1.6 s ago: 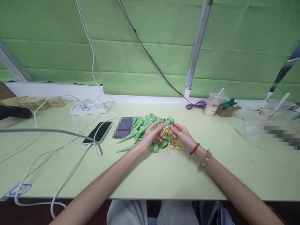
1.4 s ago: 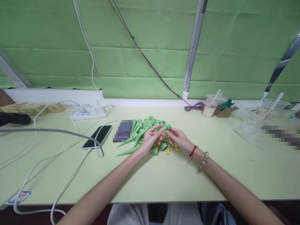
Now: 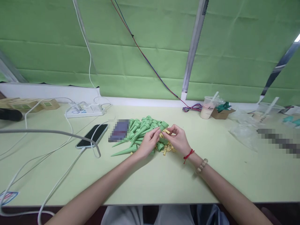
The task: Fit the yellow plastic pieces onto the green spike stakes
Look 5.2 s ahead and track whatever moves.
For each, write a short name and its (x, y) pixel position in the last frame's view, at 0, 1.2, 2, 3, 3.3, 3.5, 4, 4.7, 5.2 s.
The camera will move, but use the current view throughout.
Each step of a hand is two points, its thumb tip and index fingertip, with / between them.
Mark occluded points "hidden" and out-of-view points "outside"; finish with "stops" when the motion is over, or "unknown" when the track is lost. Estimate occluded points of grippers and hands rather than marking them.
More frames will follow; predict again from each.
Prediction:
left hand: (162, 130)/(165, 133) (160, 133)/(163, 128) (161, 132)/(164, 127) (159, 131)/(161, 126) (157, 130)/(160, 127) (158, 131)/(161, 128) (160, 134)/(163, 129) (157, 132)/(160, 127) (156, 130)/(159, 126)
right hand: (162, 132)/(169, 133) (162, 136)/(168, 137) (162, 135)/(166, 137) (163, 134)/(167, 138) (164, 131)/(165, 136) (167, 129)/(161, 135) (164, 135)/(171, 140) (166, 135)/(162, 135) (165, 130)/(160, 135)

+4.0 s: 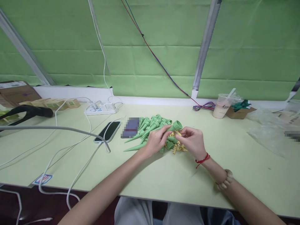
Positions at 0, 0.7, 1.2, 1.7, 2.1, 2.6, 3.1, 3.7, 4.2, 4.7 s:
left hand: (170, 131)/(172, 127) (166, 129)/(170, 125) (165, 127)/(168, 124) (170, 130)/(170, 128) (167, 128)/(170, 126) stops
right hand: (173, 133)/(181, 138) (176, 133)/(171, 133) (175, 128)/(169, 133) (174, 132)/(179, 135) (175, 129)/(173, 131) (173, 131)/(179, 133) (174, 131)/(173, 132) (175, 128)/(171, 133) (172, 133)/(175, 134) (172, 131)/(174, 135)

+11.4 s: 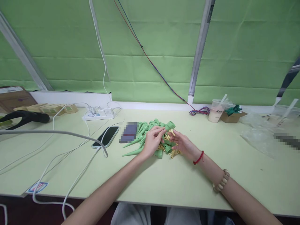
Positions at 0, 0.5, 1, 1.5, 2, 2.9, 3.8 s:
green spike stake: (166, 128) (167, 129) (167, 129) (167, 129) (157, 125) hidden hidden
left hand: (167, 130)/(169, 130) (166, 131)/(169, 130) (166, 130)/(167, 129) (166, 131)/(168, 130) (158, 126)/(158, 124) (170, 139)/(170, 135) (166, 137)/(168, 136)
right hand: (173, 130)/(167, 135) (172, 133)/(173, 134) (172, 133)/(170, 133) (170, 136)/(173, 136) (174, 137)/(174, 135) (173, 138)/(173, 134) (170, 146)/(171, 145)

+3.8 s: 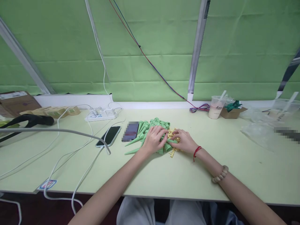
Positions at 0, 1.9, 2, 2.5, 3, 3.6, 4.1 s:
green spike stake: (168, 141) hidden (157, 129) (161, 130) (164, 131) (167, 130) (167, 130)
small yellow plastic piece: hidden (179, 129) (177, 130) (174, 140) (178, 123) (176, 125) (175, 127)
right hand: (170, 143)/(171, 142) (179, 128)/(177, 132) (178, 130)/(178, 132) (174, 139)/(178, 140) (179, 124)/(177, 125) (178, 126)/(176, 124) (176, 128)/(176, 128)

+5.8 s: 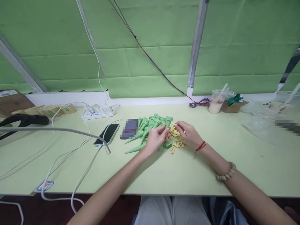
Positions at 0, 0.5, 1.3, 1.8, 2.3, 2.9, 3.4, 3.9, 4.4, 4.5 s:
left hand: (171, 129)/(172, 130) (169, 128)/(169, 122) (172, 131)/(172, 127) (171, 126)/(171, 133) (174, 128)/(174, 133) (174, 131)/(175, 137) (171, 131)/(171, 125) (174, 130)/(173, 134) (174, 133)/(171, 139) (174, 133)/(172, 137)
right hand: (176, 126)/(175, 130) (175, 121)/(178, 130) (176, 122)/(179, 131) (176, 126)/(174, 125) (175, 128)/(173, 131) (176, 125)/(177, 134) (176, 120)/(180, 131) (177, 125)/(178, 131) (176, 121)/(183, 130) (176, 122)/(183, 130)

